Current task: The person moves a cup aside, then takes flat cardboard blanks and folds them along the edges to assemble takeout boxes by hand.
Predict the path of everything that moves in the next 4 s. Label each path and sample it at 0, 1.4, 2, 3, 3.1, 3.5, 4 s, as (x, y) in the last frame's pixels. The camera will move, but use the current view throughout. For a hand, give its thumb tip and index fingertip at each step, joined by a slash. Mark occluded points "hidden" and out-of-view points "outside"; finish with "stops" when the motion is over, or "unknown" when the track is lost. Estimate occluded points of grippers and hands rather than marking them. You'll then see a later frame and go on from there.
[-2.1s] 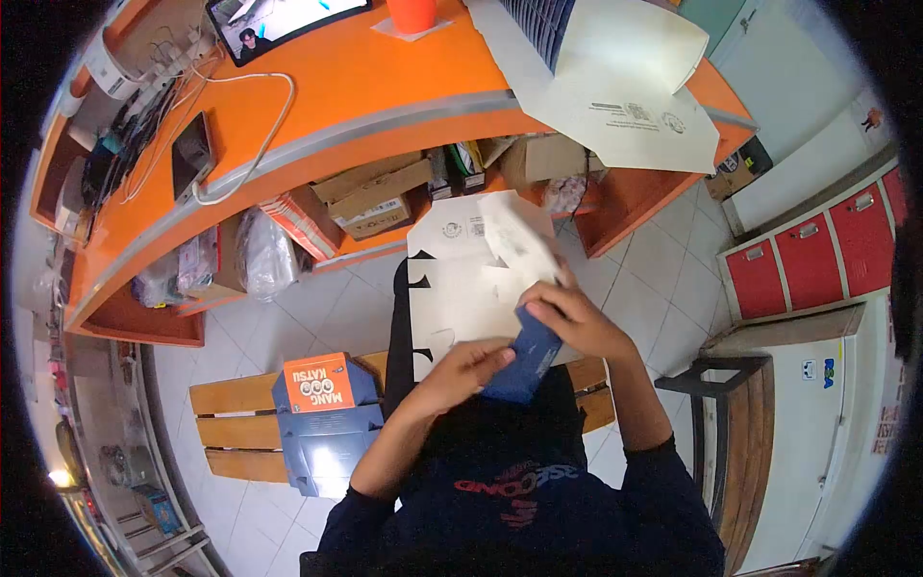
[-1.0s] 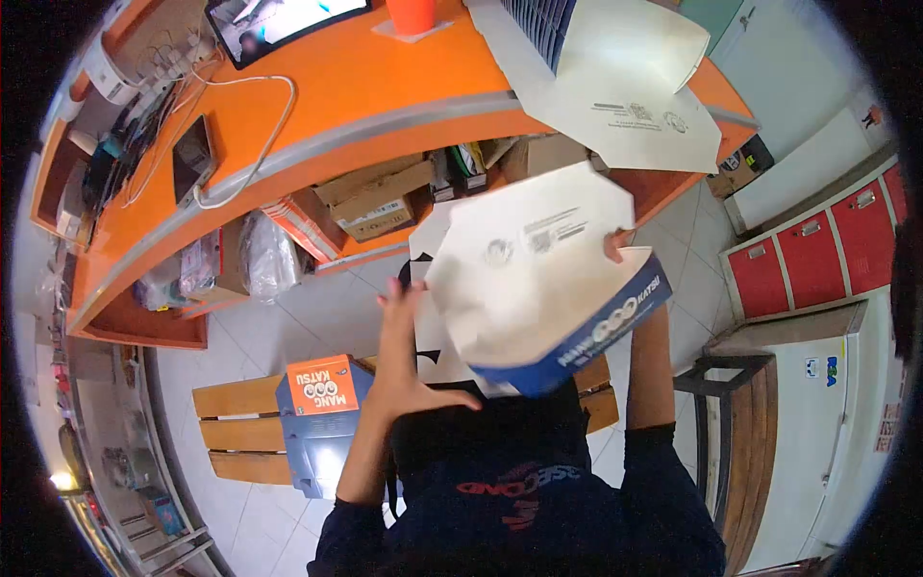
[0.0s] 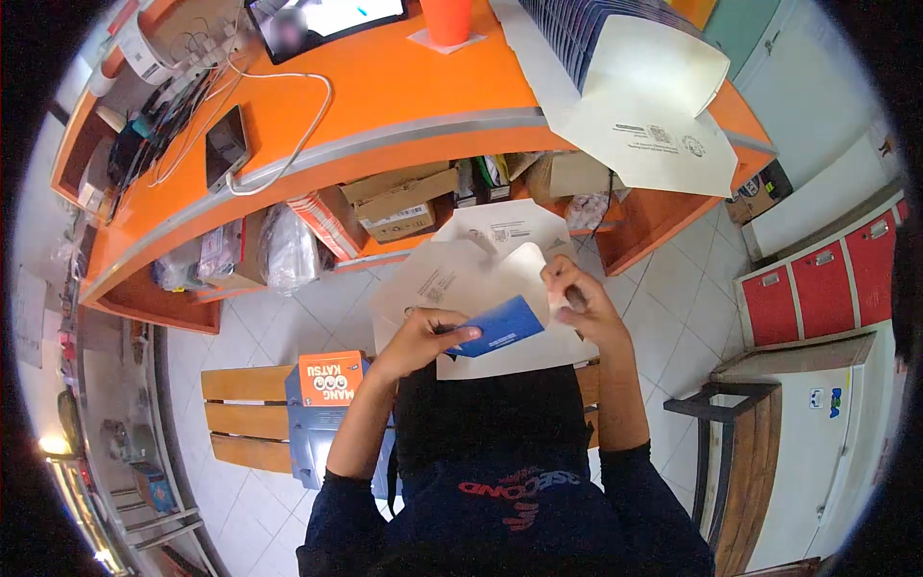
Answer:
navy and white cardboard takeout box: (476, 300) (448, 322) (460, 306) (706, 143) (685, 126) (667, 117) (667, 111)
left hand: (476, 333)/(478, 333) (408, 275)/(430, 269) (438, 310)/(454, 292) (652, 141)/(613, 101) (633, 120)/(598, 85) (609, 79)/(575, 3) (608, 43)/(610, 5)
right hand: (545, 317)/(555, 304) (498, 384)/(493, 347) (496, 368)/(498, 341) (751, 142)/(763, 86) (739, 119)/(745, 67) (721, 104)/(734, 71) (730, 104)/(721, 86)

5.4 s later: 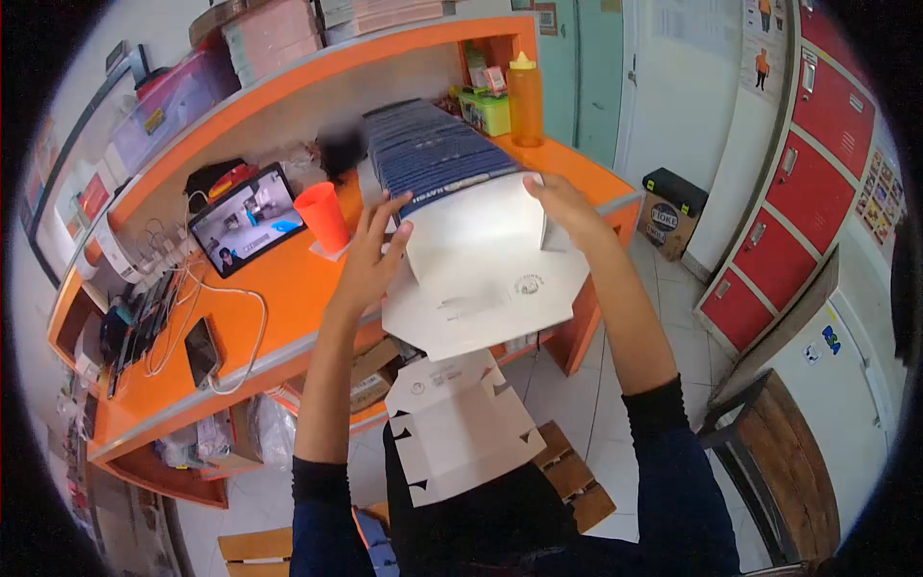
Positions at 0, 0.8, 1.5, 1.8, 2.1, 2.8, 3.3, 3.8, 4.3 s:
navy and white cardboard takeout box: (459, 426) (459, 426) (459, 426) (459, 426) (459, 426) (446, 421) (435, 424) (405, 430) (377, 440)
navy and white cardboard takeout box: hidden hidden hidden hidden hidden hidden hidden (472, 482) (461, 464)
left hand: (407, 225)/(407, 198) (424, 281)/(385, 214) (420, 259)/(377, 199) (414, 224)/(402, 186) (408, 214)/(403, 189) (471, 495)/(470, 464) (466, 489)/(464, 461) (419, 495)/(412, 480) (392, 498)/(382, 482)
right hand: (527, 176)/(530, 186) (525, 247)/(524, 227) (527, 207)/(529, 176) (523, 179)/(510, 157) (520, 170)/(507, 161) (523, 431)/(529, 414) (518, 442)/(520, 424) (502, 482)/(534, 438) (477, 500)/(486, 462)

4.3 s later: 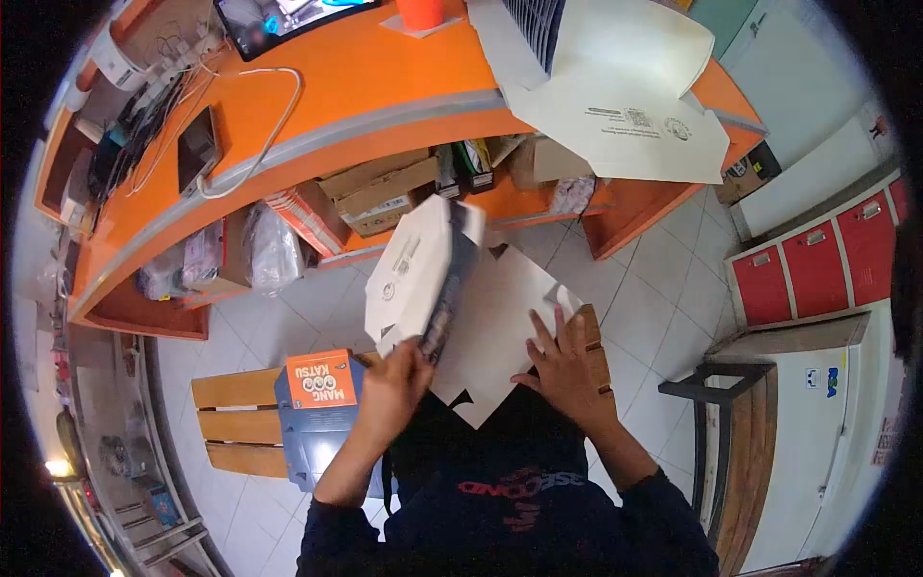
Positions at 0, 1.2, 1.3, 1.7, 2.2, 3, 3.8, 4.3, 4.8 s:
navy and white cardboard takeout box: (425, 281) (450, 272) (453, 271) (497, 317) (494, 323) (497, 301) (472, 300) (464, 296) (432, 295)
left hand: (422, 363)/(414, 340) (510, 340)/(521, 323) (508, 334)/(518, 309) (500, 371)/(511, 372) (504, 359)/(502, 325) (481, 391)/(510, 366) (475, 336)/(480, 336) (466, 304)/(477, 303) (419, 305)/(442, 306)
right hand: (512, 380)/(533, 335) (511, 331)/(527, 281) (516, 329)/(531, 281) (522, 306)/(512, 292) (506, 327)/(499, 313) (583, 204)/(570, 201) (513, 284)/(522, 273) (482, 360)/(472, 333) (472, 358)/(477, 325)

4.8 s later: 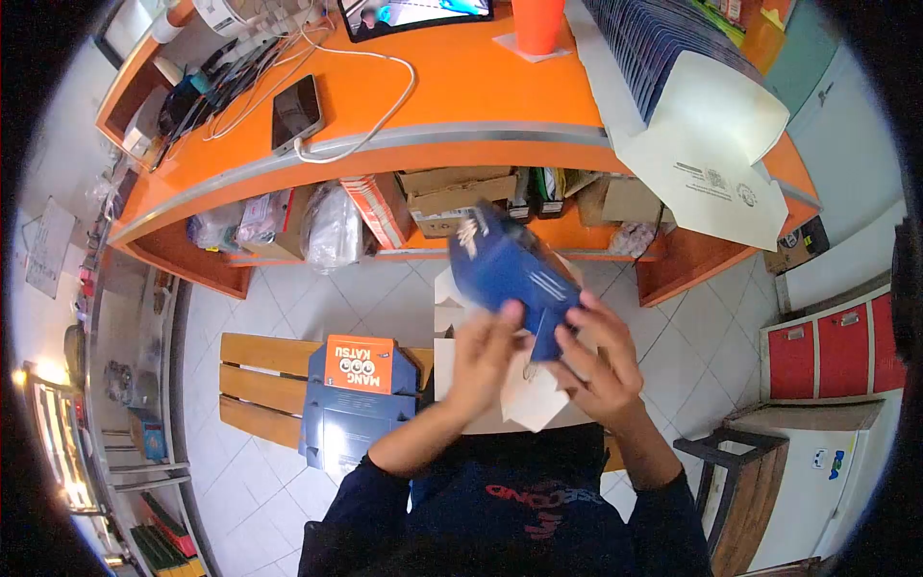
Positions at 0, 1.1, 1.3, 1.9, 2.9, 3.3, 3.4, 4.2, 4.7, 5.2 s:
navy and white cardboard takeout box: (516, 303) (506, 293) (502, 289) (613, 180) (709, 170) (707, 169) (706, 171) (694, 171) (698, 167) (692, 164)
left hand: (504, 310)/(523, 315) (557, 318)/(562, 331) (573, 324)/(577, 339) (707, 338)/(742, 298) (668, 142)/(646, 73) (684, 135)/(684, 42) (690, 98)/(679, 45) (681, 71)/(675, 49) (679, 97)/(628, 16) (650, 154)/(628, 50)
right hand: (539, 368)/(555, 338) (579, 352)/(591, 339) (582, 351)/(603, 333) (747, 285)/(849, 232) (787, 160)/(792, 125) (796, 160)/(789, 127) (798, 157)/(787, 126) (791, 140)/(773, 142) (772, 148)/(770, 147) (752, 182)/(755, 159)

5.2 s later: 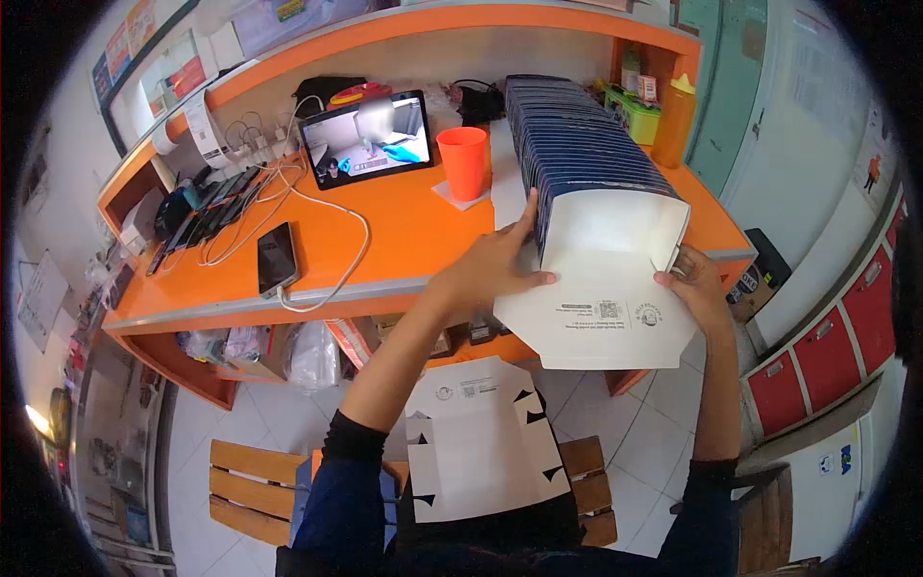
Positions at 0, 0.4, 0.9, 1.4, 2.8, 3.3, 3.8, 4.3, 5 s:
navy and white cardboard takeout box: (479, 441) (479, 441) (479, 441) (479, 441) (492, 445) (467, 422) (437, 404) (425, 386) (463, 392)
left hand: (553, 282)/(529, 192) (552, 273)/(528, 197) (549, 245)/(527, 188) (573, 215)/(566, 169) (536, 264)/(514, 230) (466, 428)/(483, 424) (436, 437)/(446, 426) (457, 424)/(466, 421) (491, 442)/(501, 448)
right hand: (656, 274)/(661, 249) (652, 264)/(662, 240) (651, 262)/(662, 236) (676, 214)/(669, 178) (562, 469)/(572, 460) (489, 512)/(485, 474) (458, 495)/(441, 454) (463, 456)/(463, 419) (499, 445)/(511, 410)

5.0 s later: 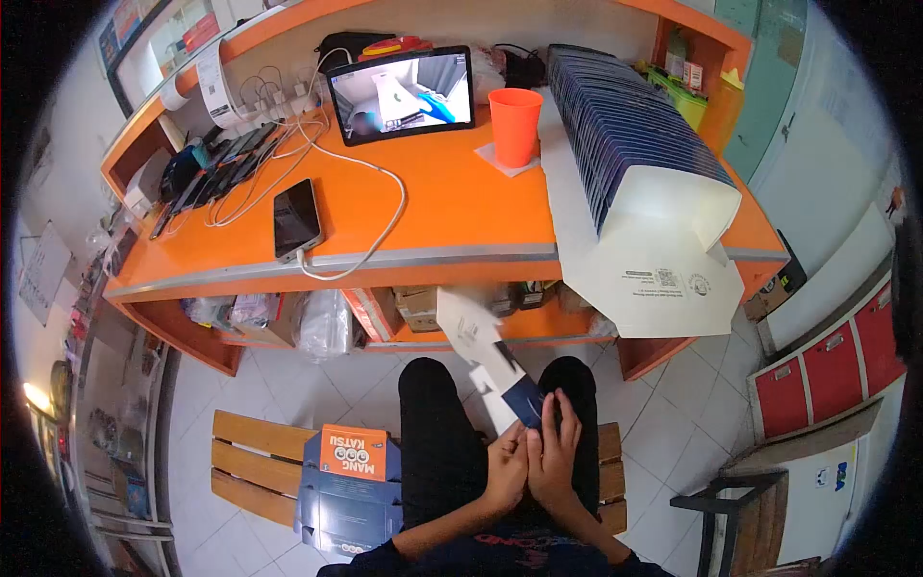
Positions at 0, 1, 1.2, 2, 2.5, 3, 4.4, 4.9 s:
navy and white cardboard takeout box: (498, 372) (523, 447) (529, 448) (561, 420) (483, 439) (485, 443) (471, 410) (464, 422)
left hand: (528, 429)/(538, 434) (536, 495)/(538, 495) (542, 485)/(545, 484) (514, 493)/(513, 446) (504, 480)/(504, 468) (497, 455)/(504, 453) (441, 398)/(455, 385) (431, 392)/(450, 385)
right hand: (537, 432)/(552, 395) (546, 478)/(549, 438) (554, 478)/(551, 443) (626, 388)/(610, 388) (536, 452)/(527, 433) (519, 432)/(524, 417) (508, 468)/(493, 451) (492, 487)/(482, 462)

